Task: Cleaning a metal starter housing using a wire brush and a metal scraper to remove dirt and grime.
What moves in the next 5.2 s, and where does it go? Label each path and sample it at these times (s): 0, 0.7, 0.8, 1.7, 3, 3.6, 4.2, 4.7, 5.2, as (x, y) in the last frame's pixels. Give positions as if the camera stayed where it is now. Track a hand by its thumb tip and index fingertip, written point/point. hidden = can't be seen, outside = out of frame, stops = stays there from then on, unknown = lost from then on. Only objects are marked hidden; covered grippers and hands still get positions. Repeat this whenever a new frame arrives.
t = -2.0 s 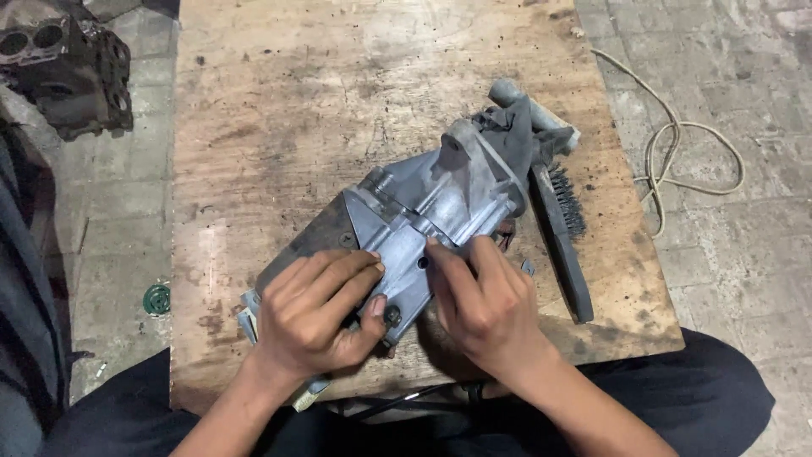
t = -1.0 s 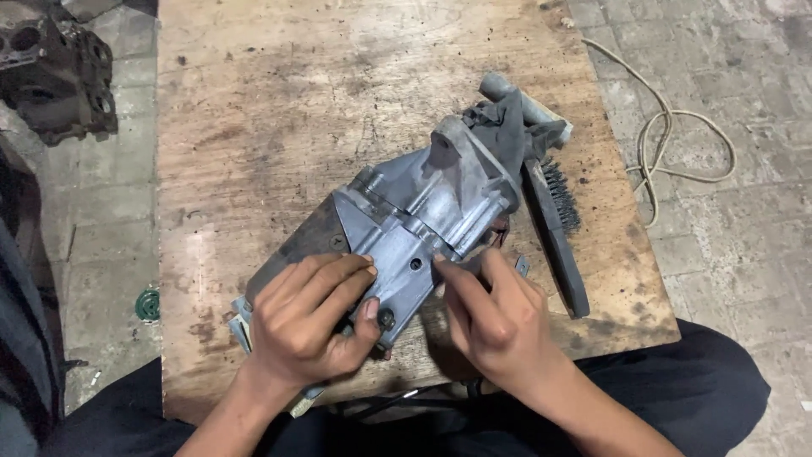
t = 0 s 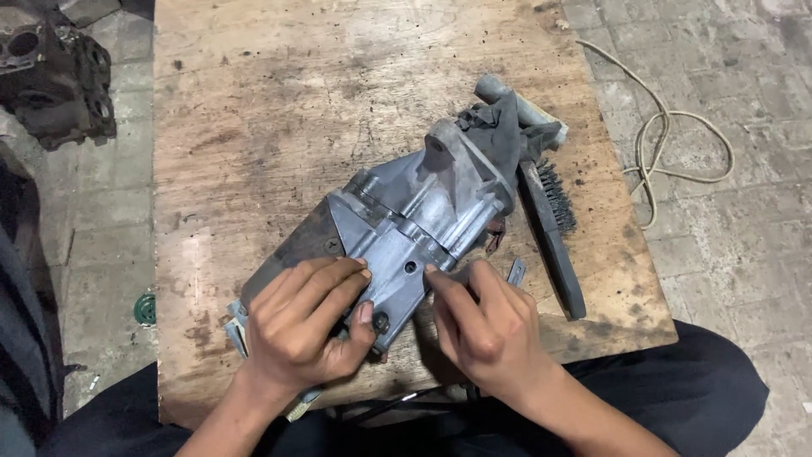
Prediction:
small gray scraper piece: (429, 268) (417, 239) (433, 266) (432, 269) (443, 272) (430, 237) (438, 246) (447, 277) (455, 285)
right hand: (442, 292)/(432, 267) (428, 260)/(421, 237) (439, 287)/(433, 264) (448, 297)/(435, 265) (458, 297)/(448, 270) (443, 254)/(435, 237) (449, 268)/(439, 242) (462, 291)/(452, 273) (455, 342)/(437, 331)

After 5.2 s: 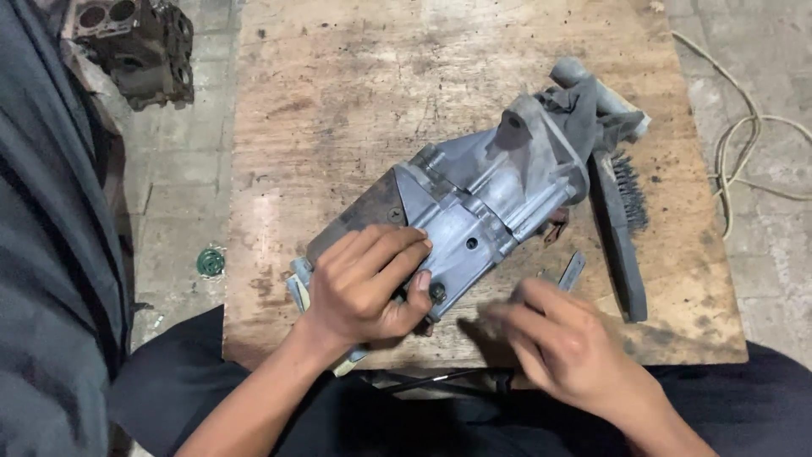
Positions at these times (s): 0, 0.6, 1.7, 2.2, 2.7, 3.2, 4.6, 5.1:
metal starter housing: (458, 202) (463, 212) (477, 202) (485, 205) (483, 205) (482, 207) (482, 203) (483, 199)
small gray scraper piece: (509, 268) (517, 279) (533, 294) (525, 243) (501, 259) (514, 251) (520, 242) (506, 252)
left hand: (424, 265)/(425, 249) (430, 278)/(430, 255) (451, 261)/(448, 244) (456, 259)/(455, 241) (451, 260)/(452, 245) (452, 261)/(452, 247) (453, 259)/(453, 245) (457, 255)/(455, 242)
right hand: (503, 326)/(485, 313) (534, 304)/(522, 278) (541, 313)/(536, 297) (525, 258)/(530, 241) (500, 272)/(500, 261) (520, 259)/(522, 255) (524, 244)/(523, 245) (506, 269)/(507, 256)

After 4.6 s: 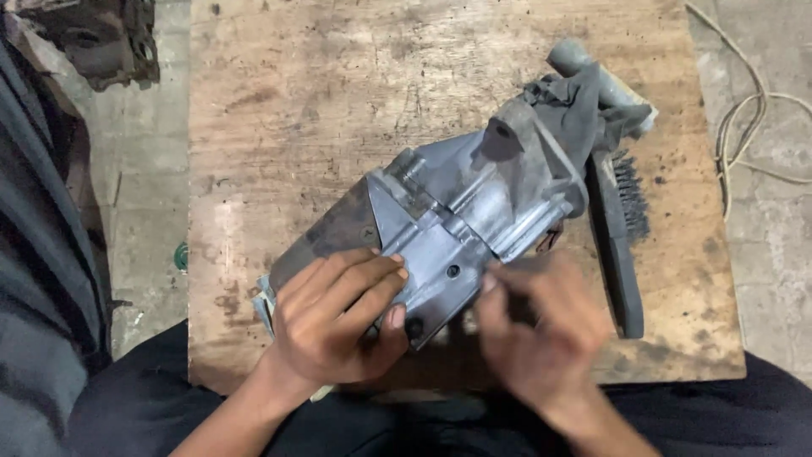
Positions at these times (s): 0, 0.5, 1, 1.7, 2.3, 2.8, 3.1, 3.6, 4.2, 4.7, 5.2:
small gray scraper piece: (490, 269) (469, 287) (486, 286) (496, 277) (472, 280) (484, 261) (476, 261) (462, 274) (468, 265) (464, 270) (489, 241)
right hand: (496, 270)/(493, 273) (469, 308)/(471, 292) (482, 297)/(487, 294) (490, 292)/(493, 288) (475, 289)/(473, 291) (492, 267)/(488, 259) (479, 271)/(480, 260) (468, 283)/(471, 280) (468, 278)/(471, 272) (468, 280)/(468, 270) (496, 252)/(506, 258)

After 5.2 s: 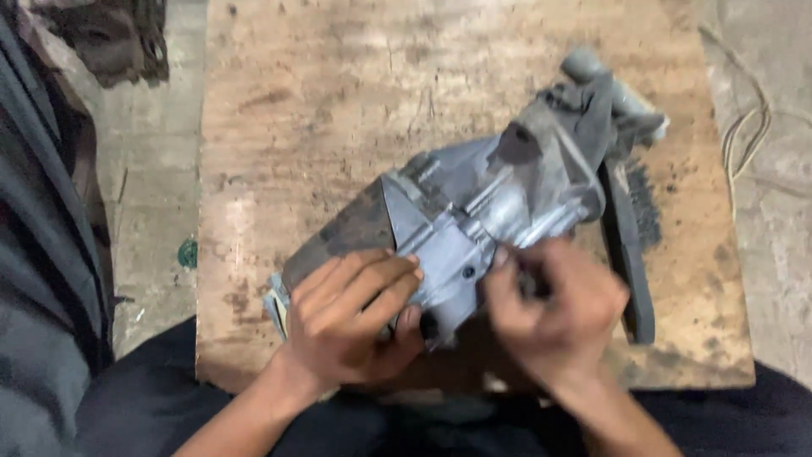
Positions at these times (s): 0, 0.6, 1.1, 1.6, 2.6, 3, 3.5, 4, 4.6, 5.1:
metal starter housing: (454, 226) (456, 227) (454, 228) (456, 230) (457, 235) (460, 235) (457, 234) (456, 230) (463, 240) (454, 242)
wire brush: (627, 242) (627, 242) (627, 242) (627, 242) (627, 242) (627, 242) (627, 242) (627, 242) (663, 252) (751, 257)
small gray scraper piece: (501, 246) (491, 255) (496, 241) (546, 234) (539, 268) (587, 253) (600, 259) (562, 287) (520, 317) (520, 317)
left hand: (415, 299)/(419, 277) (417, 302)/(418, 280) (417, 298)/(418, 279) (417, 304)/(421, 282) (413, 307)/(417, 285) (416, 310)/(420, 288) (415, 309)/(416, 287) (414, 308)/(416, 283) (420, 319)/(418, 293) (407, 315)/(411, 292)
right hand: (508, 257)/(517, 264) (494, 261)/(495, 268) (507, 255)/(509, 242) (549, 247)/(554, 238) (535, 278)/(542, 260) (580, 269)/(587, 246) (593, 273)/(600, 257) (577, 288)/(593, 272) (626, 286)/(662, 243) (709, 276)/(748, 231)

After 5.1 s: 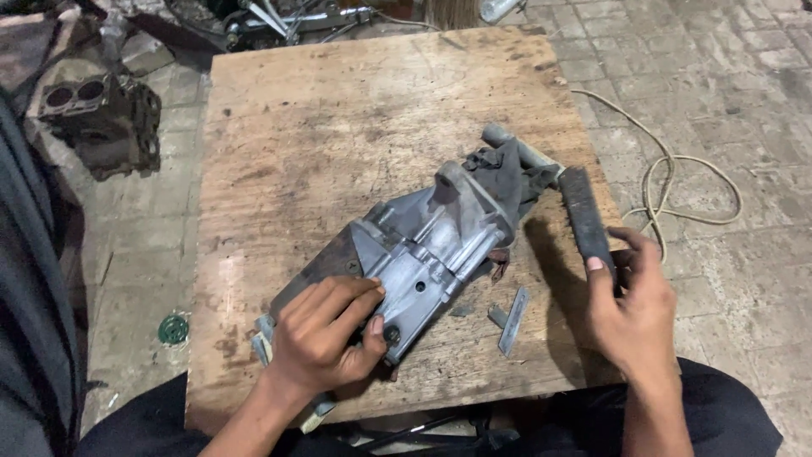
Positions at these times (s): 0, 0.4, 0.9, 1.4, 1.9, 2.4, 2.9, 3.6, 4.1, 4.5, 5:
wire brush: (590, 235) (453, 250) (437, 268) (423, 246) (431, 247) (515, 291) (528, 259) (475, 307) (470, 309) (455, 279) (472, 300)
left hand: (378, 313)/(380, 296) (375, 311)/(377, 296) (365, 299)/(372, 287) (366, 307)/(375, 296) (367, 310)/(377, 297) (360, 305)/(372, 293) (372, 307)/(376, 296) (369, 299)/(378, 288) (370, 302)/(378, 294) (373, 299)/(380, 291) (376, 299)/(385, 287)
right hand: (597, 264)/(615, 229) (458, 279)/(470, 228) (458, 293)/(454, 241) (454, 280)/(449, 224) (465, 276)/(461, 217) (535, 324)/(553, 261) (535, 270)/(551, 212) (489, 332)/(492, 286) (497, 343)/(496, 290) (477, 307)/(472, 257) (491, 324)/(491, 274)

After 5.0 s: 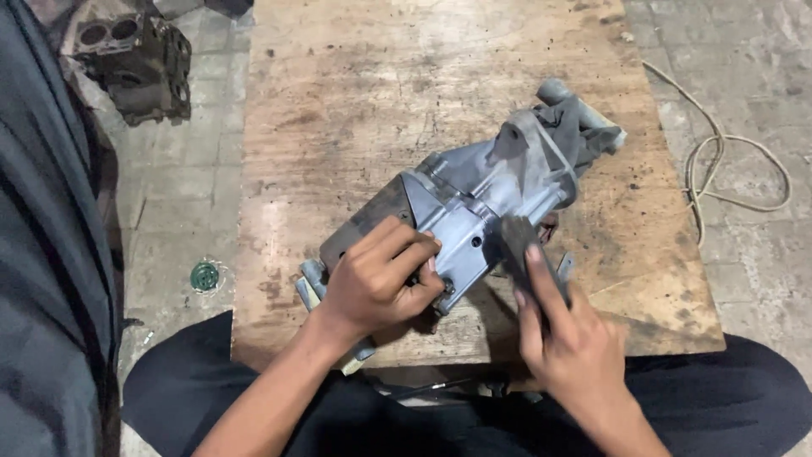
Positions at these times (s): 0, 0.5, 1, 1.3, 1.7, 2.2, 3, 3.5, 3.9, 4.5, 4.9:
wire brush: (527, 267) (525, 281) (522, 261) (503, 226) (497, 209) (513, 220) (498, 186) (501, 189) (494, 244) (480, 202) (473, 239)
left hand: (423, 260)/(433, 249) (425, 261)/(434, 252) (428, 264)/(437, 252) (425, 264)/(436, 250) (422, 262)/(431, 252) (423, 254)/(434, 244) (429, 252)/(430, 253) (424, 249)/(425, 253) (425, 250)/(426, 253) (423, 236)/(432, 224) (419, 219)/(425, 205)
right hand: (530, 298)/(537, 248) (524, 315)/(533, 264) (518, 293)/(534, 242) (499, 261)/(510, 207) (494, 242)/(507, 186) (511, 256)/(525, 203) (497, 217)/(510, 162) (496, 220)/(514, 168) (489, 272)/(506, 224) (477, 242)/(495, 183) (470, 279)/(492, 221)

